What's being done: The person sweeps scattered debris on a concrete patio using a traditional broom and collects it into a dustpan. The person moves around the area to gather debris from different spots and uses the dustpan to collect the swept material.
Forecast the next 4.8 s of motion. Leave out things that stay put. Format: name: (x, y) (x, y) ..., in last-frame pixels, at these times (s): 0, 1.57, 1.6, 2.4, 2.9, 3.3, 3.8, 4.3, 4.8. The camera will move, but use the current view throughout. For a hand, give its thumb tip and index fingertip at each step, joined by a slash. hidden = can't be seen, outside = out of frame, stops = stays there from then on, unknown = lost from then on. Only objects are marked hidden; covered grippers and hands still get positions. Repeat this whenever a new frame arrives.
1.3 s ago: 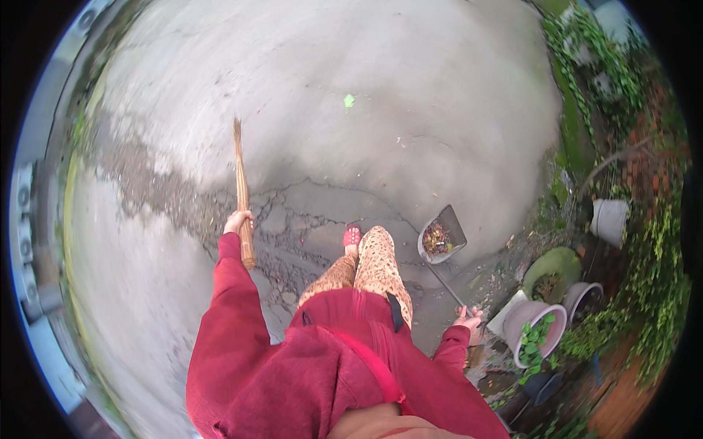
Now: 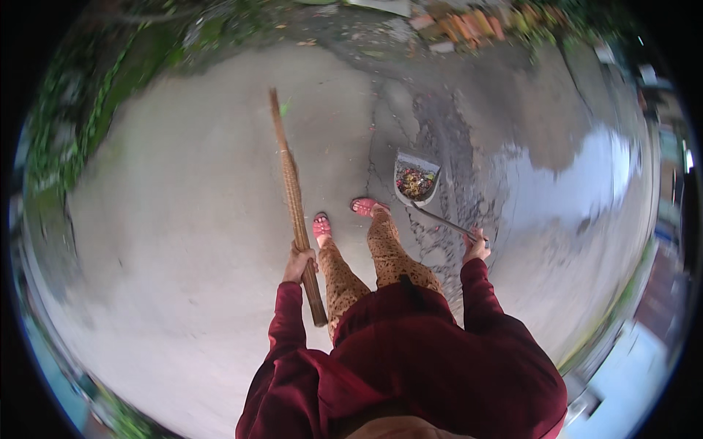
straw broom: (292, 198) (449, 248) (449, 244) (447, 201) (436, 215) (429, 197) (408, 163) (472, 159) (429, 129)
long-handled gray dustpan: (416, 182) (396, 268) (397, 267) (401, 262) stops
left hand: (311, 250)/(310, 241) (428, 256)/(434, 250) (425, 252)/(431, 246) (417, 257)/(419, 247) (257, 217)/(258, 215) (294, 213)/(298, 205) (256, 256)/(257, 249) (294, 203)/(296, 192) (293, 234)/(296, 227)
right hand: (481, 228)/(478, 231) (407, 323)/(403, 322) (407, 323)/(403, 323) (385, 276)/(386, 269) (398, 245)/(398, 246) (411, 263)/(413, 261) (387, 220)/(388, 219) (455, 209)/(456, 209) (436, 189)/(438, 189)

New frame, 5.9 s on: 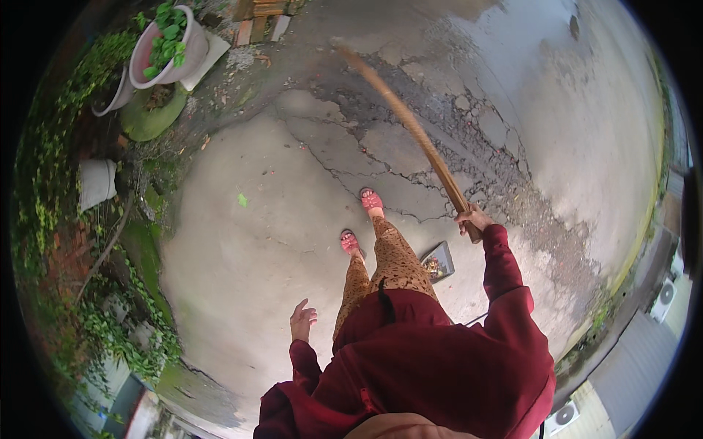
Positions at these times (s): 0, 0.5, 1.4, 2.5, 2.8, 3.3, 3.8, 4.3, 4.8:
straw broom: (417, 134) (437, 172) (306, 208) (242, 265) (220, 209) (214, 242) (184, 170) (166, 144) (157, 185)
left hand: (309, 312)/(307, 301) (305, 312)/(306, 302) (333, 334)/(331, 326) (307, 337)/(305, 328) (309, 341)/(305, 333) (327, 345)/(324, 339) (252, 301)/(249, 291) (253, 302)/(252, 295) (248, 299)/(247, 291)
right hand: (457, 217)/(457, 209) (456, 243)/(458, 240) (369, 253)/(373, 249) (297, 286)/(301, 284) (267, 238)/(268, 238) (259, 255)/(261, 252) (216, 190)/(216, 188) (200, 152)/(202, 148) (187, 170)/(188, 166)

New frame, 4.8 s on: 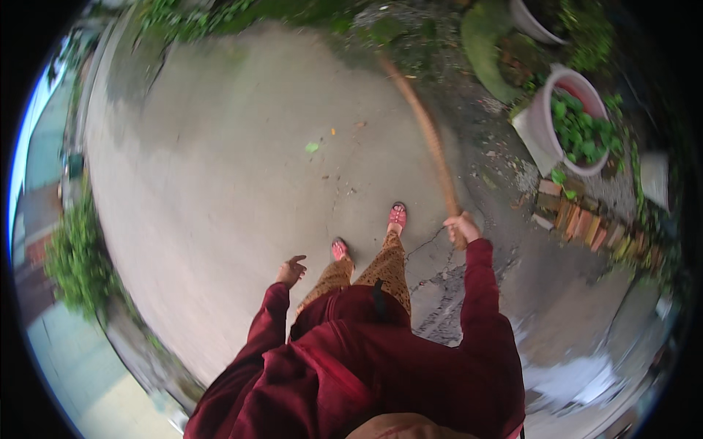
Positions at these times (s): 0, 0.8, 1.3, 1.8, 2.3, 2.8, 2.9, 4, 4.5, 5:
straw broom: (433, 143) (327, 180) (354, 280) (257, 265) (322, 347) (328, 334) (313, 321) (312, 321) (319, 365) (255, 313)
left hand: (300, 268)/(305, 258) (289, 292)/(290, 282) (252, 300)/(254, 293) (257, 292)/(261, 282) (256, 329)/(261, 325) (251, 307)/(256, 300) (246, 309)/(250, 301) (218, 287)/(223, 284) (224, 295)/(230, 291) (255, 321)/(259, 312)
right hand: (446, 220)/(451, 221) (348, 250)/(352, 252) (346, 284)/(352, 285) (276, 283)/(281, 287) (328, 374)/(333, 380) (312, 346)/(312, 348) (288, 323)/(289, 324) (285, 348)/(288, 348) (295, 355)/(295, 356) (256, 339)/(257, 340)

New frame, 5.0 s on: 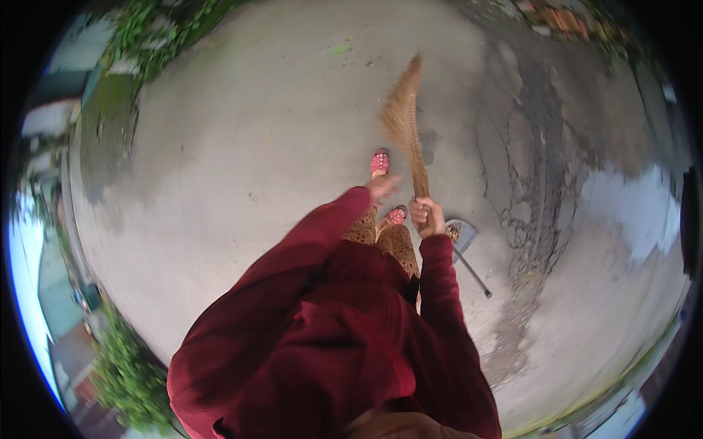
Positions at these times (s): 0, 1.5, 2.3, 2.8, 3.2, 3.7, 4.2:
straw broom: (409, 137) (249, 230) (271, 101) (241, 209) (224, 148) (228, 58) (166, 131)
left hand: (401, 178)/(393, 180) (268, 234)/(269, 235) (289, 110)/(290, 110) (262, 199)/(262, 200) (250, 128)/(249, 136) (237, 71)/(241, 74) (179, 128)/(179, 130)
right hand: (419, 200)/(422, 203) (381, 104)/(384, 105) (425, 68)/(426, 69) (407, 54)/(411, 60) (345, 39)/(348, 40) (318, 36)/(321, 39) (265, 19)/(267, 19)

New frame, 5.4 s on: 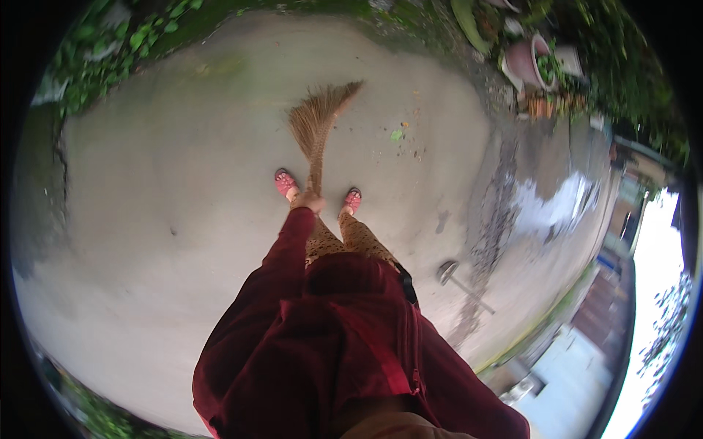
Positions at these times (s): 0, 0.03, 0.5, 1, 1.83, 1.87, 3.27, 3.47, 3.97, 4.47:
straw broom: (316, 140) (317, 138) (282, 140) (394, 188) (432, 161) (425, 150) (452, 130) (437, 152) (461, 220) (437, 272)
left hand: (319, 201)/(308, 183) (313, 202)/(306, 184) (286, 181)/(282, 175) (395, 236)/(383, 220) (424, 195)/(421, 195) (419, 184)/(415, 182) (426, 139)/(431, 125) (407, 156)/(413, 141) (444, 216)/(444, 199) (425, 268)/(425, 266)
right hand: (450, 313)/(445, 315) (446, 316)/(442, 318) (417, 338)/(409, 338) (407, 350)/(402, 346) (406, 331)/(400, 326) (411, 328)/(405, 323) (401, 321)/(396, 315) (383, 318)/(378, 311) (378, 310)/(378, 304) (328, 361)/(325, 356)

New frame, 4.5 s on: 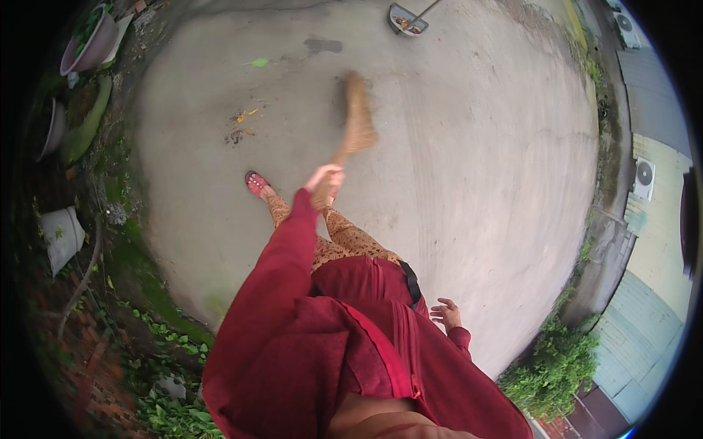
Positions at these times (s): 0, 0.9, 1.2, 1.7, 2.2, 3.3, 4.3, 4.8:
straw broom: (351, 140) (297, 26) (245, 74) outside outside (249, 70) (304, 1) outside
left hand: (340, 172)/(334, 176) (297, 49)/(299, 54) (246, 108)/(248, 113) (273, 22)/(272, 29) (262, 18)/(264, 22) (291, 88)/(293, 92) (311, 18)/(311, 24) (299, 2)/(302, 6)
right hand: (440, 308)/(438, 300) (467, 194)/(462, 188) (453, 170)/(447, 164) (464, 117)/(457, 114) (480, 17)/(473, 18) (474, 25)/(467, 25) outside outside/(445, 2)

